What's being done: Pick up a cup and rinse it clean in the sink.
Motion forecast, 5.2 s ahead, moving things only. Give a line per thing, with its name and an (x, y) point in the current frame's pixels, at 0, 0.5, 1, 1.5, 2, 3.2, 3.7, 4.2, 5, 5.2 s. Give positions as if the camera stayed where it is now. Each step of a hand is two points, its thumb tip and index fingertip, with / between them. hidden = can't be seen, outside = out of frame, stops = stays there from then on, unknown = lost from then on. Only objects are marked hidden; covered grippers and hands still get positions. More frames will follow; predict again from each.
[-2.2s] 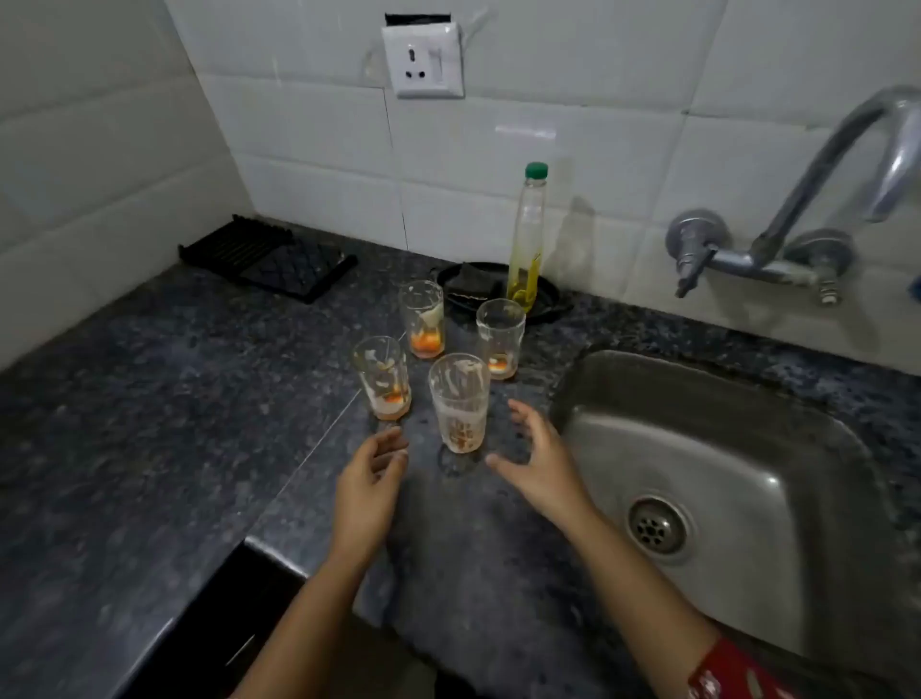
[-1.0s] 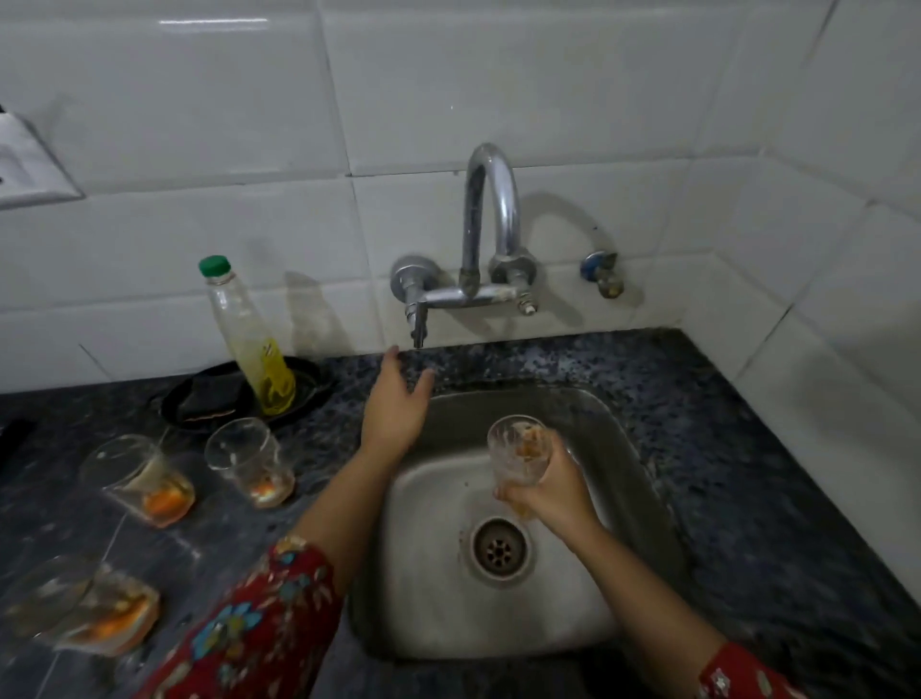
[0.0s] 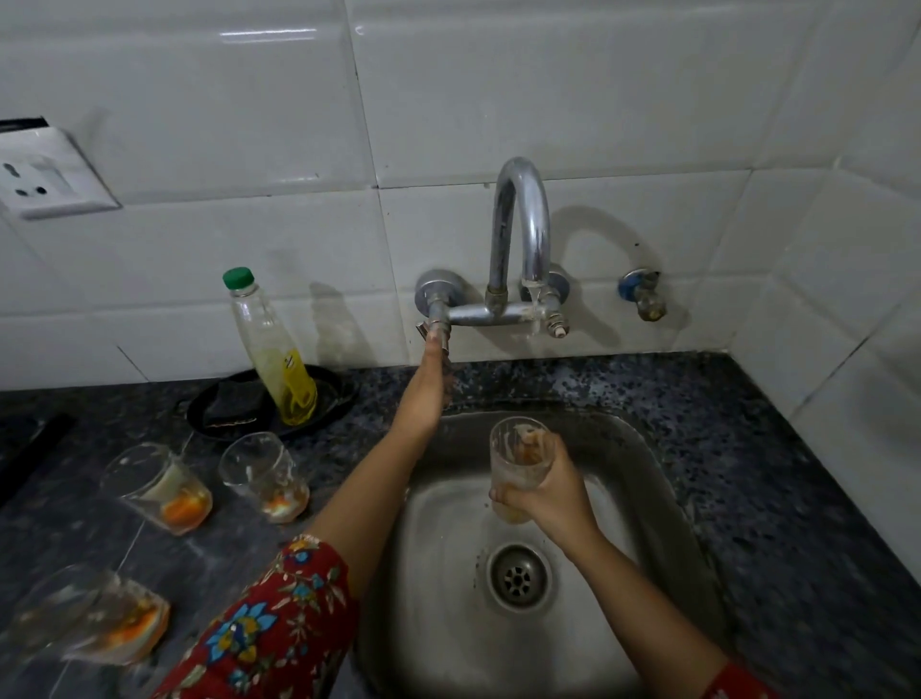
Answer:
tall clear ribbed glass: (520, 464) (513, 477) (510, 467) (513, 510) (517, 500) (485, 539) (480, 539) (515, 502) stops
left hand: (432, 329)/(456, 349) (523, 529)/(506, 453) (512, 486)/(500, 462) (525, 550)/(525, 489) (528, 544)/(524, 489) (471, 579)/(486, 516) (456, 569)/(470, 519) (517, 533)/(522, 489) (544, 543)/(533, 479) (544, 542)/(531, 492)
right hand: (489, 495)/(522, 441) (485, 521)/(507, 449) (507, 500)/(498, 495) (524, 525)/(521, 520) (529, 531)/(531, 537) (493, 576)/(469, 551) (511, 557)/(492, 542) (532, 527)/(518, 518) (533, 526)/(522, 523) (534, 526)/(527, 522)

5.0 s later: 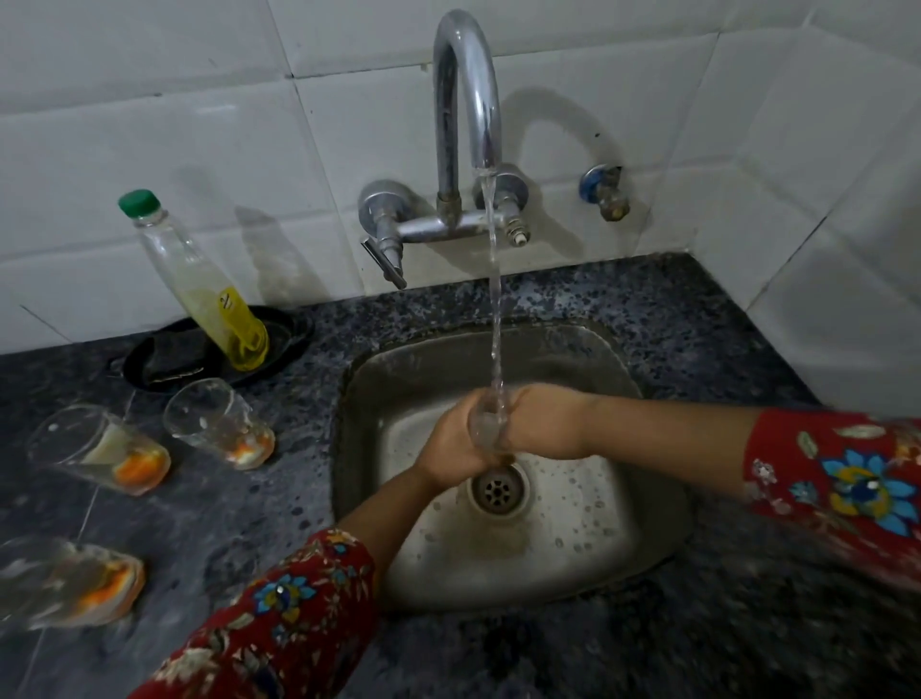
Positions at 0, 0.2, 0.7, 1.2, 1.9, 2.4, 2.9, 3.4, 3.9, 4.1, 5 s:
tall clear ribbed glass: (492, 422) (494, 417) (497, 425) (482, 424) (447, 473) (482, 428) (496, 418) (500, 378) (505, 380) (488, 403) (482, 423)
left hand: (519, 453)/(504, 395) (518, 452)/(503, 407) (512, 473)/(510, 411) (500, 447)/(506, 410) (476, 498)/(461, 460) (503, 451)/(524, 414) (518, 430)/(520, 409) (533, 410)/(510, 372) (536, 402)/(509, 365) (523, 406)/(515, 368) (523, 406)/(522, 376)
right hand: (507, 438)/(496, 438) (508, 438)/(501, 436) (511, 462)/(504, 453) (466, 402)/(476, 406) (506, 452)/(499, 463) (504, 404)/(516, 402) (498, 367)/(515, 391) (498, 383)/(493, 380) (492, 360)/(490, 374) (498, 355)/(489, 363) (483, 329)/(483, 375)

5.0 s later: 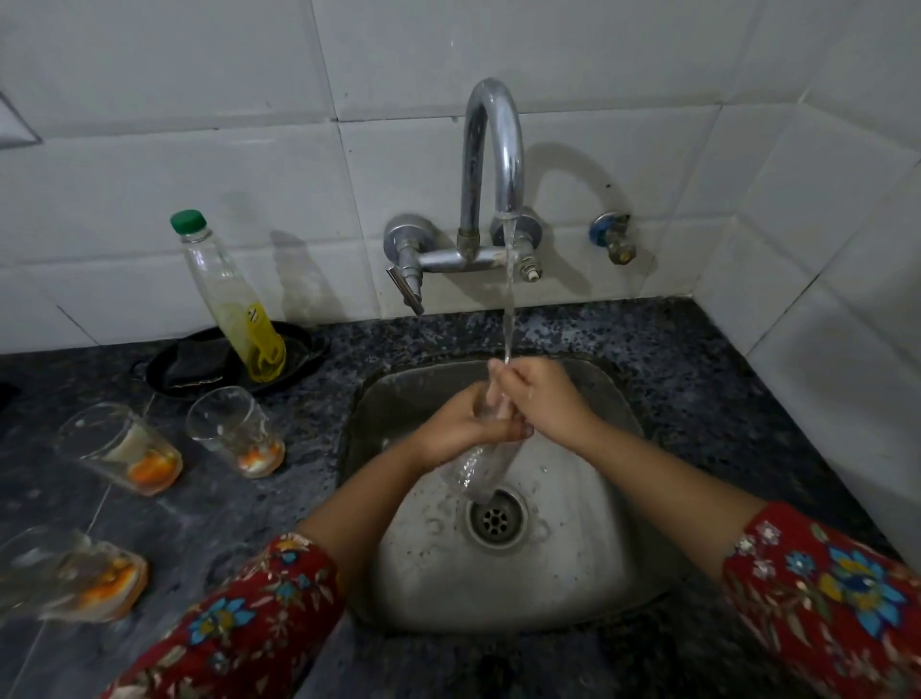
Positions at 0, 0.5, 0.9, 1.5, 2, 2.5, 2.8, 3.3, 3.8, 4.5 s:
tall clear ribbed glass: (488, 447) (480, 447) (506, 408) (480, 389) (511, 425) (524, 432) (499, 418) (489, 422) (518, 439) (502, 420)
left hand: (528, 433)/(528, 404) (456, 412)/(503, 431) (480, 374)/(527, 390) (518, 377)/(493, 383) (526, 392)/(526, 393) (515, 376)/(528, 382) (446, 397)/(499, 419) (463, 365)/(496, 388) (541, 422)/(531, 383) (522, 425)/(530, 392)
right hand: (494, 357)/(492, 400) (499, 427)/(487, 429) (524, 387)/(506, 394) (488, 449)/(511, 409) (489, 467)/(492, 435) (510, 468)/(497, 455) (474, 422)/(507, 421) (496, 465)/(521, 416) (495, 477)/(493, 431) (500, 387)/(501, 390)

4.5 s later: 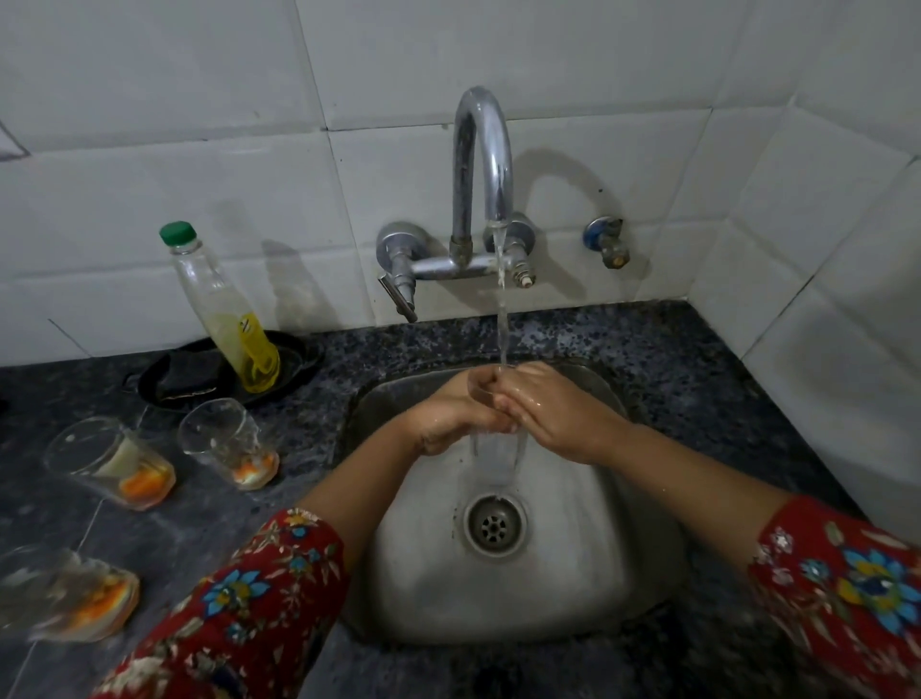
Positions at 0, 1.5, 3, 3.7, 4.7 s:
tall clear ribbed glass: (497, 428) (544, 437) (529, 456) (234, 374) outside
left hand: (517, 433)/(525, 399) (433, 343)/(381, 291) (493, 486)/(526, 495) (102, 410)/(108, 393) outside
right hand: (494, 395)/(495, 397) (514, 464)/(522, 400) (501, 484)/(522, 420) (239, 338)/(238, 367) outside

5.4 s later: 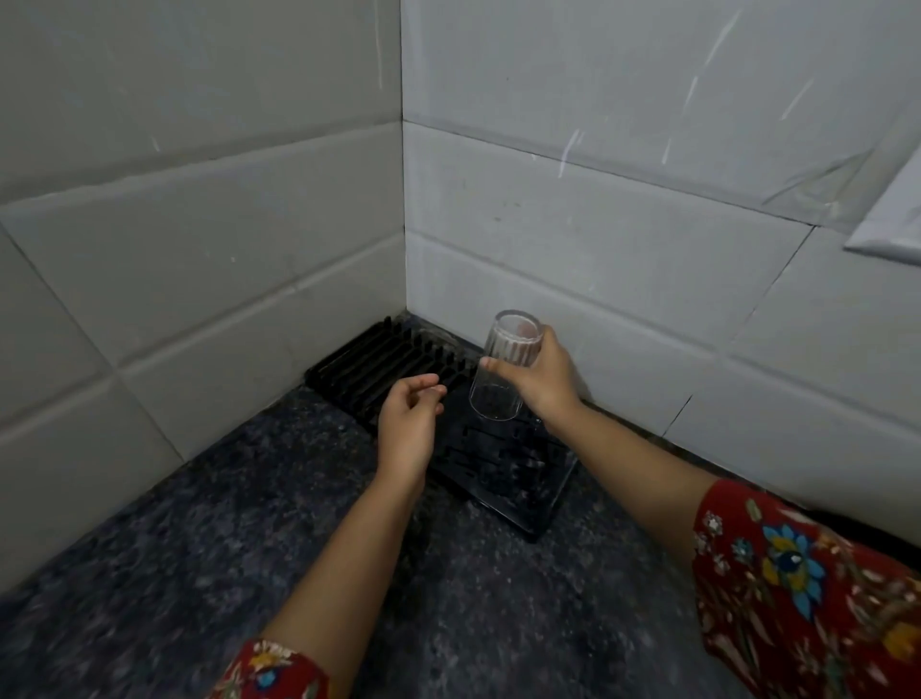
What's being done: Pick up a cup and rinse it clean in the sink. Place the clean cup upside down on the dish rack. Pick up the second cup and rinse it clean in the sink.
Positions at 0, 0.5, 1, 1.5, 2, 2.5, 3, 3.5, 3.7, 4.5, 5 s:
tall clear ribbed glass: (505, 366) (496, 375) (517, 395) (543, 418) (543, 418) (543, 418) (543, 418) hidden hidden hidden hidden
left hand: (437, 385)/(440, 375) (435, 391)/(436, 382) (566, 356)/(569, 336) outside outside outside unknown
right hand: (479, 361)/(517, 335) (462, 376)/(503, 346) (663, 346)/(661, 331) outside outside outside outside outside outside outside outside

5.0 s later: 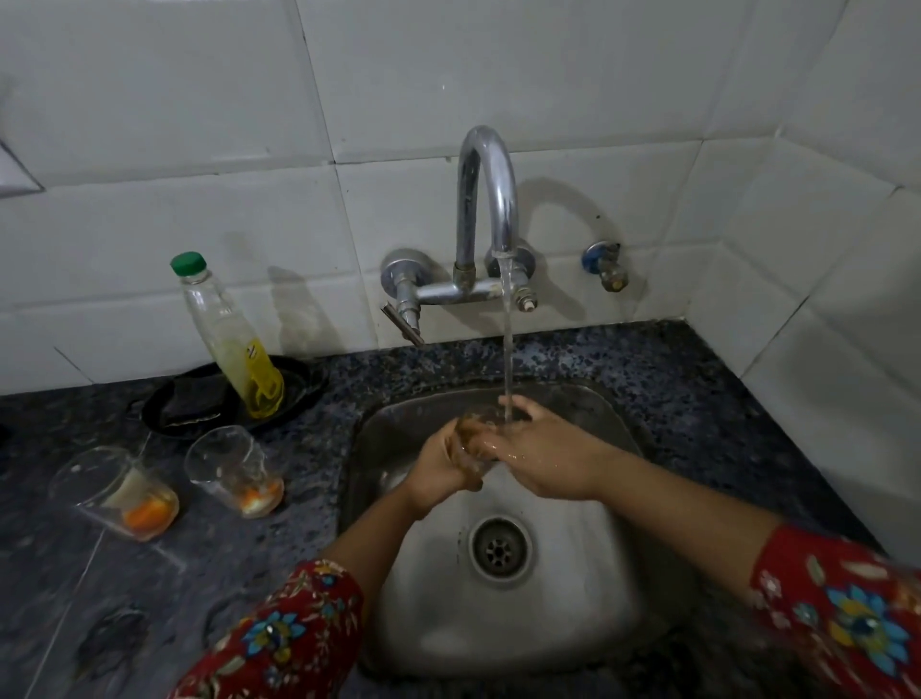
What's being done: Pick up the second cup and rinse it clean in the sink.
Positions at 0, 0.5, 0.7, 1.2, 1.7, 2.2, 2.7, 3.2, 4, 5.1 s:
clear drinking glass: (476, 444) (499, 475) (504, 469) (498, 471) (497, 480) (490, 497) (468, 492) (515, 465) (499, 461) (482, 521)
left hand: (480, 485)/(486, 439) (502, 512)/(504, 463) (518, 504)/(512, 457) (501, 509)/(503, 459) (497, 525)/(509, 465) (479, 542)/(488, 500) (453, 535)/(462, 488) (517, 485)/(512, 448) (509, 487)/(508, 451) (442, 540)/(445, 488)
right hand: (515, 455)/(470, 440) (528, 473)/(522, 478) (514, 499)/(515, 493) (519, 481)/(511, 478) (524, 484)/(516, 490) (493, 534)/(472, 516) (493, 528)/(470, 504) (521, 486)/(512, 496) (482, 479)/(493, 479) (508, 503)/(498, 514)

